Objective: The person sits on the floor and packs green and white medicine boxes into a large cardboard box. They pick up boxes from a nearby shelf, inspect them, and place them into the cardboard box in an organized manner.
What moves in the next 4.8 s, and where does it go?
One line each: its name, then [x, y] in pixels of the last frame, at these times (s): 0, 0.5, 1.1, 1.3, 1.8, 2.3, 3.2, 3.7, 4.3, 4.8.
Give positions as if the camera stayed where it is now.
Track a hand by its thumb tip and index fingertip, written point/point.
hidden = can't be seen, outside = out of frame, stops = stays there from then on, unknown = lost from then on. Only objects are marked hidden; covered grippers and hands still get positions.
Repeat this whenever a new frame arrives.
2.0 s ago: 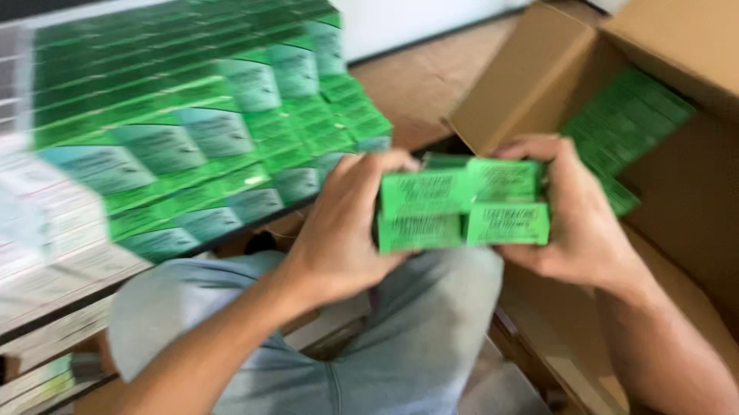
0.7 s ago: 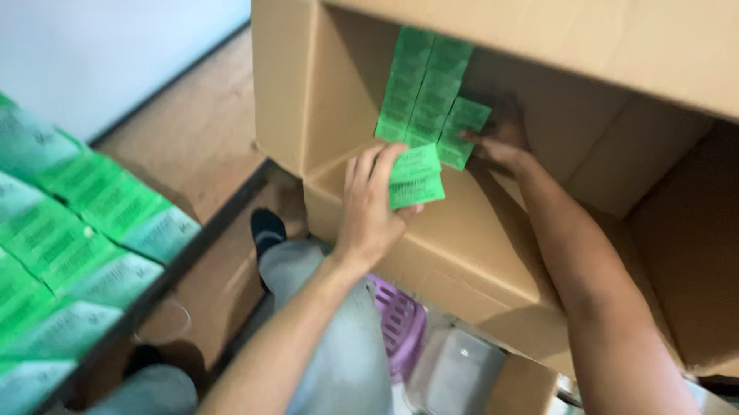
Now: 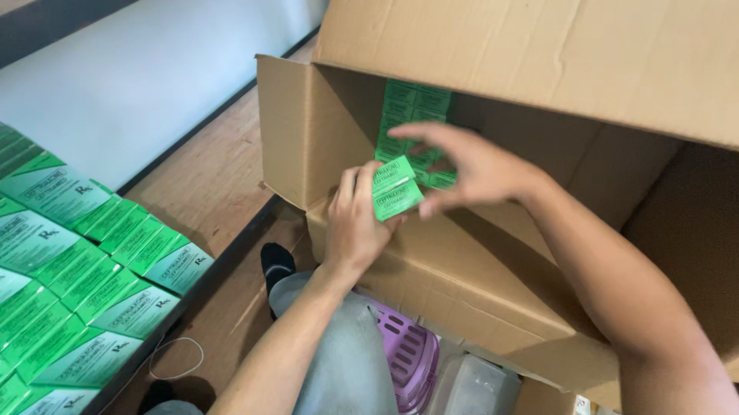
pair of green medicine boxes: [395, 188] [451, 149] [456, 118] [460, 123] [448, 144] stops
green Ceftriaxone box: outside outside outside outside outside outside outside [134, 368] [164, 372] [151, 369]
green Ceftriaxone box: outside outside outside outside outside outside outside [90, 402] [103, 401] [107, 396]
left hand: [403, 219]/[380, 164] [418, 249]/[401, 164] [430, 266]/[420, 181] [423, 266]/[412, 183] [299, 264]/[246, 205] outside outside outside/[12, 403] [120, 390]/[84, 374] [112, 406]/[69, 394]
right hand: [425, 205]/[404, 145] [460, 173]/[456, 125] [460, 135]/[473, 91] [452, 140]/[474, 86] [306, 251]/[304, 206] [80, 357]/outside [40, 373]/outside [151, 361]/[95, 319] [185, 377]/[134, 338] [172, 373]/[121, 335]

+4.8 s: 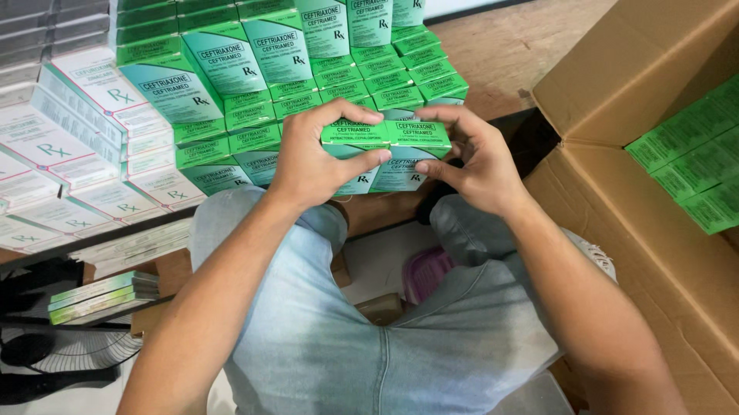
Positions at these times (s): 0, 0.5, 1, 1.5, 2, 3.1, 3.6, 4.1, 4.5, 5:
green Ceftriaxone box: [413, 153] [526, 128] outside outside outside hidden hidden hidden hidden hidden
green Ceftriaxone box: [354, 154] [340, 160] [320, 159] [320, 160] [320, 164] [388, 67] [403, 75] [405, 101] [409, 108] [410, 129]
green Ceftriaxone box: [173, 88] [173, 88] [173, 88] [173, 88] [173, 88] [173, 88] [200, 74] [356, 107] [366, 115] [370, 139]
left hand: [384, 157]/[374, 126] [380, 155]/[374, 135] [359, 152]/[359, 129] [362, 155]/[360, 134] [362, 158]/[361, 135] [247, 88]/[214, 58] [209, 93]/[186, 40] [368, 133]/[373, 78] [387, 136]/[382, 89] [382, 156]/[380, 105]
right hand: [417, 169]/[417, 113] [532, 147]/[549, 98] outside outside outside [393, 87]/[385, 39] [418, 92]/[410, 39] [406, 121]/[400, 67] [405, 132]/[400, 88] [395, 155]/[391, 112]

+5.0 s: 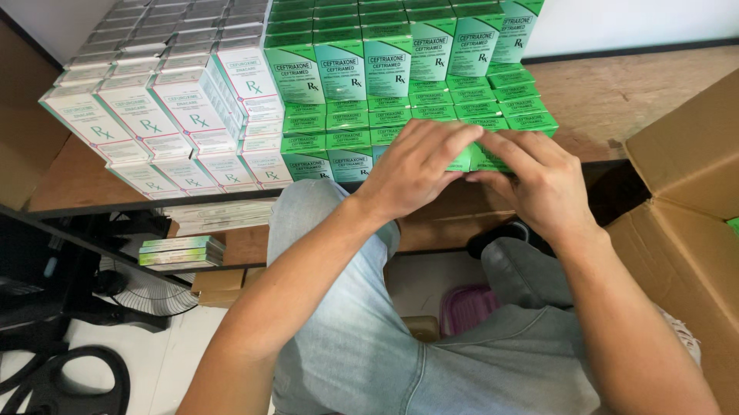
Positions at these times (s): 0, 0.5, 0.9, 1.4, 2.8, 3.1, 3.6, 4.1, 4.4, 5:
green Ceftriaxone box: [493, 156] [503, 149] [519, 145] [525, 143] [537, 137] [541, 140] [551, 136] [559, 136] [553, 137] [513, 166]
green Ceftriaxone box: [453, 158] [453, 151] [459, 145] [466, 144] [480, 138] [481, 144] [493, 133] [502, 132] [496, 138] [470, 176]
green Ceftriaxone box: [341, 67] [341, 67] [341, 67] [340, 67] [384, 76] [404, 111] [401, 81] [404, 88] [404, 81] [404, 81]
green Ceftriaxone box: [293, 71] [293, 71] [293, 71] [303, 74] [345, 79] [366, 114] [355, 94] [357, 96] [348, 89] [348, 89]
left hand: [464, 175]/[477, 129] [456, 167]/[476, 137] [335, 76]/[326, 15] [321, 77]/[322, 33] [341, 69]/[354, 36] [370, 112]/[375, 80] [371, 83]/[367, 52] [380, 92]/[384, 44] [461, 161]/[463, 62] [459, 165]/[450, 133]
right hand: [476, 176]/[483, 136] [486, 170]/[489, 130] [494, 163]/[503, 122] [498, 160]/[508, 121] [507, 156]/[518, 117] [514, 155]/[526, 117] [523, 146]/[538, 108] [530, 146]/[547, 108] [524, 153]/[537, 113] [499, 187]/[510, 142]

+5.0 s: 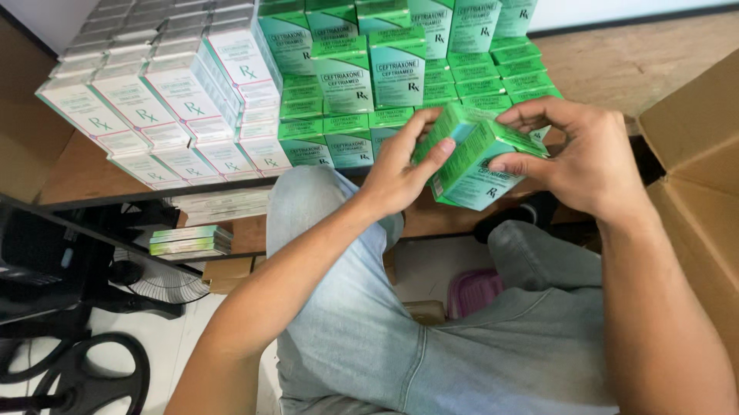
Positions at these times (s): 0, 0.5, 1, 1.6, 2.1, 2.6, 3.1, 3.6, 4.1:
green Ceftriaxone box: [512, 148] [338, 71] [250, 91] [273, 65] [317, 84] [451, 118] [452, 132] stops
green Ceftriaxone box: [468, 159] [351, 113] [273, 129] [284, 103] [316, 125] [451, 164] [447, 180] [445, 182] [444, 187]
green Ceftriaxone box: [398, 69] [398, 69] [402, 63] [345, 84] [388, 92] [520, 171] [515, 184] stops
green Ceftriaxone box: [343, 76] [343, 76] [343, 76] [340, 48] [396, 48] [524, 116] [518, 131] stops
left hand: [455, 148]/[446, 114] [372, 137]/[331, 73] [286, 150]/[269, 92] [289, 122]/[298, 79] [316, 154]/[328, 91] [456, 191]/[430, 104] [459, 200]/[441, 122] [457, 188]/[439, 133] [457, 193]/[442, 137]
right hand: [497, 169]/[508, 122] [446, 98]/[463, 42] [407, 78]/[426, 23] [344, 96]/[361, 46] [393, 116]/[405, 38] [522, 184]/[540, 119] [514, 183]/[552, 140] [515, 185]/[547, 145] [515, 191]/[551, 145]

